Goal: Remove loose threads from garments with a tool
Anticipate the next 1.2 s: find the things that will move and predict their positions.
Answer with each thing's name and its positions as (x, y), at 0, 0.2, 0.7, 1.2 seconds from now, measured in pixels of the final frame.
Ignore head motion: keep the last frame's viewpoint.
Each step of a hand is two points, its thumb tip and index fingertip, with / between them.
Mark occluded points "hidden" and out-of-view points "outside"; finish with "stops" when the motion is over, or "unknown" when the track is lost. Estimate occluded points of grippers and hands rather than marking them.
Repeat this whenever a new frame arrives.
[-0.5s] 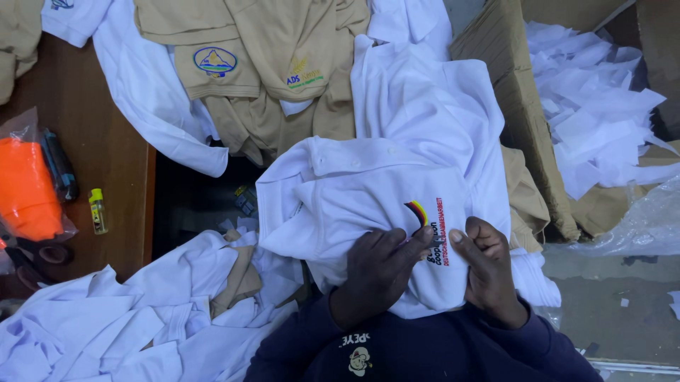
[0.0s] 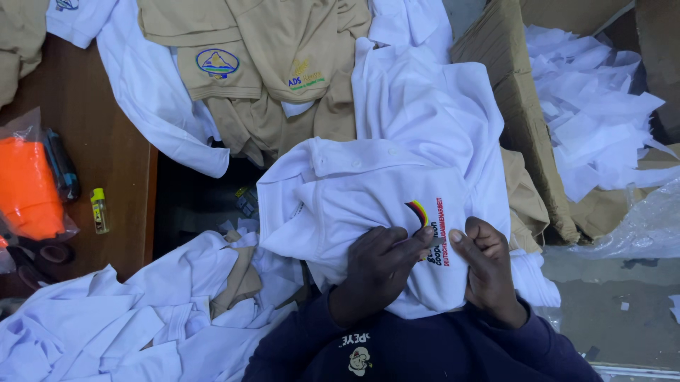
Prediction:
left hand: (427, 248)/(431, 229) (426, 246)/(435, 228) (428, 288)/(433, 244) (396, 280)/(415, 251)
right hand: (453, 233)/(468, 252) (455, 231)/(468, 250) (456, 234)/(448, 228) (453, 224)/(438, 223)

